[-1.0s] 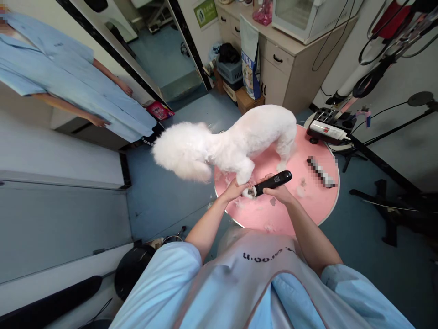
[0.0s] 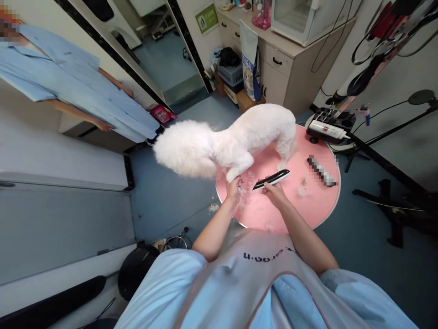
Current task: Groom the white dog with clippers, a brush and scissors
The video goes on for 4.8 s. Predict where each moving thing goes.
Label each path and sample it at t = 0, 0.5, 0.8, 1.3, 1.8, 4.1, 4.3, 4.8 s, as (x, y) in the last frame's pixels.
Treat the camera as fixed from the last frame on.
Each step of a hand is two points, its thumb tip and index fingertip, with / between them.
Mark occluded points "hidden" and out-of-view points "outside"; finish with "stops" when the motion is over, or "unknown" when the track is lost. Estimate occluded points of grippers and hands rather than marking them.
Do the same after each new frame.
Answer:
black and white hair clipper: (271, 179) (268, 186) (270, 186) (268, 189) (275, 192) (274, 191) (272, 191) (269, 190)
right hand: (261, 182)/(265, 181) (259, 185)/(261, 191) (260, 184)/(263, 190) (257, 193)/(260, 191) (262, 196)/(265, 190) (260, 191)/(261, 191) (261, 190)/(262, 194) (259, 193)/(261, 195)

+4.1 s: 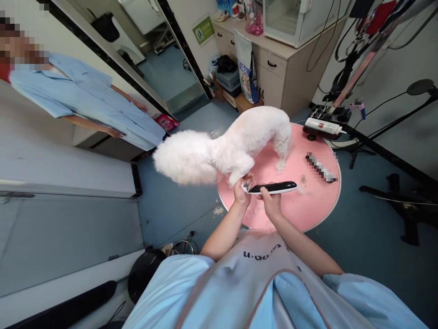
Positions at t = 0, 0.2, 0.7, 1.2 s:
left hand: (243, 177)/(245, 176) (243, 176)/(245, 175) (243, 174)/(241, 172) (255, 171)/(256, 174)
right hand: (258, 189)/(259, 189) (258, 188)/(260, 192) (257, 191)/(260, 193) (268, 198)/(269, 194)

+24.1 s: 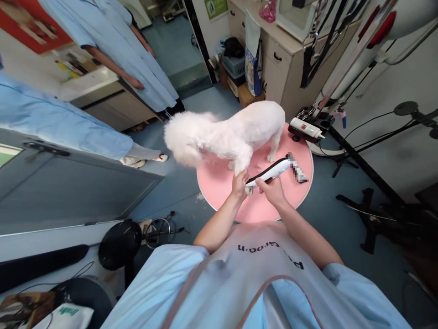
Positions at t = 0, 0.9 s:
black and white hair clipper: (269, 172) (260, 185)
left hand: (248, 167)/(242, 178) (233, 169)/(228, 176)
right hand: (257, 178)/(262, 185) (245, 188)/(249, 194)

